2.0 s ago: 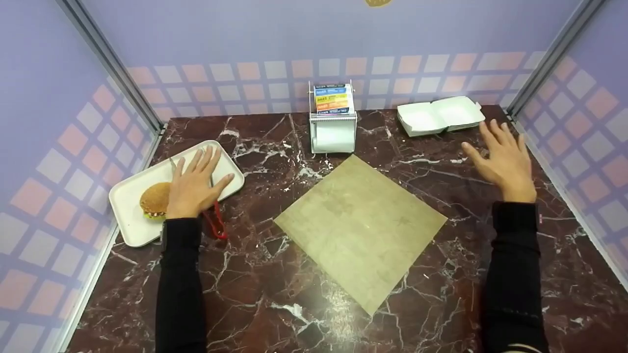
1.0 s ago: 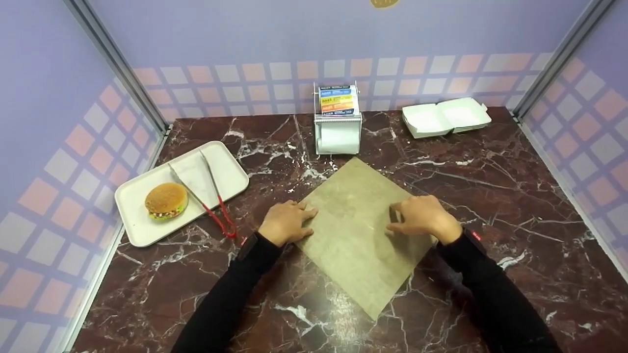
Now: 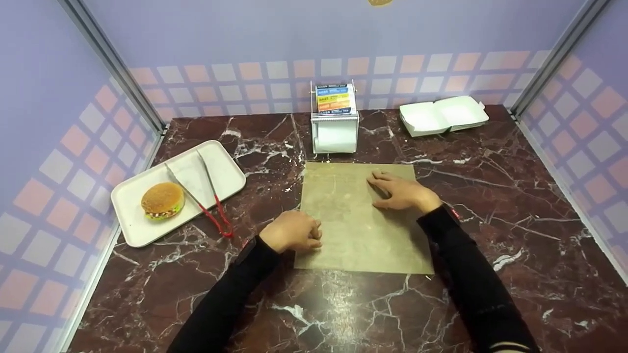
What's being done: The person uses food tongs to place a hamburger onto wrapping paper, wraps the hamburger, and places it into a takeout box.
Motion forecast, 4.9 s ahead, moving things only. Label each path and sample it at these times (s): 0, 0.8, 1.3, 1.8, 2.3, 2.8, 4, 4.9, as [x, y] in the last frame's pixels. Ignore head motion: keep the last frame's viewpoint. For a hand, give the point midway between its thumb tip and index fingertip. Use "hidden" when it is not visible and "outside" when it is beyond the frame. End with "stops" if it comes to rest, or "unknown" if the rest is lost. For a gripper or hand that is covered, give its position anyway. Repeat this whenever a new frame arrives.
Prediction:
red-handled metal tongs: [204, 198] [204, 198] [204, 198] [201, 197] [205, 196] [205, 184] [310, 155] [355, 171]
left hand: [314, 241] [314, 239] [314, 214] [200, 194] [209, 211] [208, 197] [317, 177] [358, 190]
right hand: [367, 187] [384, 180] [393, 177] [392, 177] unknown

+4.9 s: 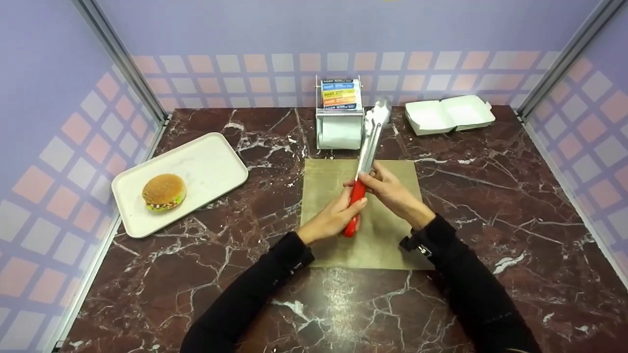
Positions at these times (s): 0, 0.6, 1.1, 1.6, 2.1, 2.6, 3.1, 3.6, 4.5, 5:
red-handled metal tongs: [365, 169] [396, 142] [426, 128] [427, 128] [426, 127] [422, 128] [419, 130] [418, 128] [389, 144] [391, 145]
white rectangular tray: [180, 183] [180, 183] [180, 183] [180, 183] [180, 184] [192, 181] [206, 177] [206, 176] [243, 162] [248, 161]
hamburger: [164, 192] [164, 192] [164, 192] [164, 192] [164, 192] [178, 188] [193, 185] [193, 185] [234, 169] [239, 168]
left hand: [362, 188] [337, 204] [315, 214] [314, 213] [237, 182] [259, 176] [276, 167] [138, 183] [194, 187] [200, 185]
right hand: [354, 165] [385, 139] [419, 130] [420, 130] [420, 128] [416, 131] [412, 132] [413, 131] [385, 134] [382, 141]

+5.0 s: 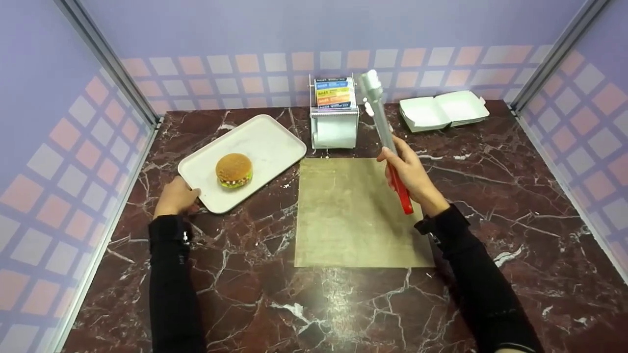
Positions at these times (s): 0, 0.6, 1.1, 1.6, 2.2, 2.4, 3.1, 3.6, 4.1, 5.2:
red-handled metal tongs: [387, 143] [324, 154] [276, 181] [267, 183] [266, 184] [265, 183] [273, 179] [277, 189] [275, 182] [303, 171]
hamburger: [234, 171] [234, 171] [234, 171] [234, 171] [233, 169] [233, 170] [235, 166] [233, 170] [235, 164] [248, 157]
right hand: [378, 139] [320, 147] [266, 178] [255, 192] [269, 185] [270, 187] [272, 178] [270, 186] [282, 175] [315, 166]

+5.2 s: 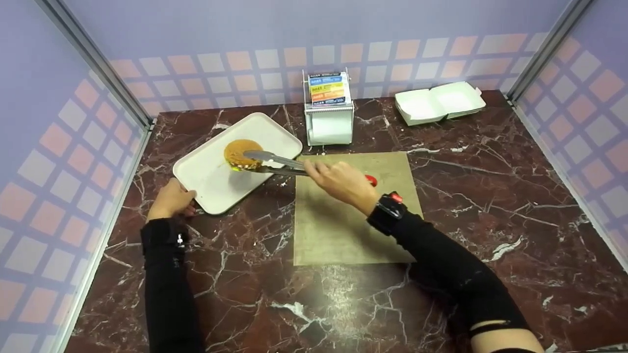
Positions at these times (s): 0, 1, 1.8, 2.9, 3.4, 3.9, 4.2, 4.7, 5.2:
red-handled metal tongs: [299, 169] [405, 184] [429, 196] [442, 113] [463, 93] [452, 94] [419, 109] [383, 140] [376, 146]
hamburger: [243, 156] [337, 176] [362, 191] stops
right hand: [311, 163] [413, 177] [433, 189] [437, 124] [446, 106] [431, 104] [403, 111] [354, 143] [346, 157]

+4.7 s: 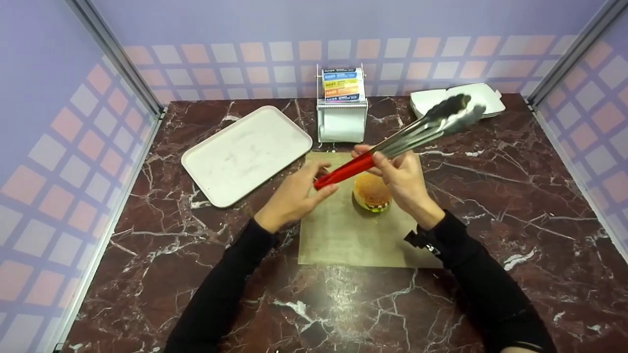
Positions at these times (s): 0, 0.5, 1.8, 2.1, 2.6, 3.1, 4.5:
red-handled metal tongs: [400, 144] [394, 151] [224, 145] [219, 151] [219, 155] [201, 155] [201, 155]
white rectangular tray: [247, 155] [247, 155] [247, 155] [247, 155] [247, 155] [247, 155] [222, 152]
left hand: [331, 172] [335, 185] [195, 170] [192, 177] [193, 185] unknown
right hand: [367, 144] [358, 157] [403, 157] [399, 166] unknown

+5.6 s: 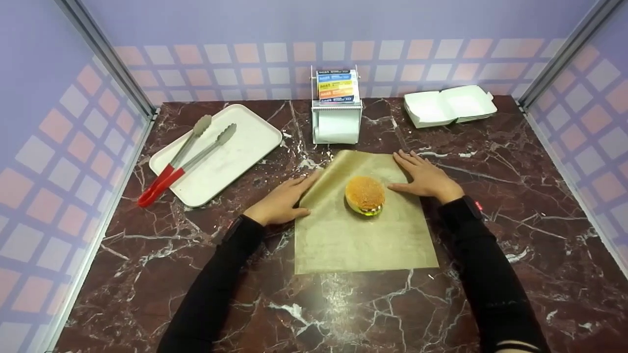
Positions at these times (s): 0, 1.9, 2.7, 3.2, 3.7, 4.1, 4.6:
left hand: [311, 187] [347, 189] [359, 211] unknown

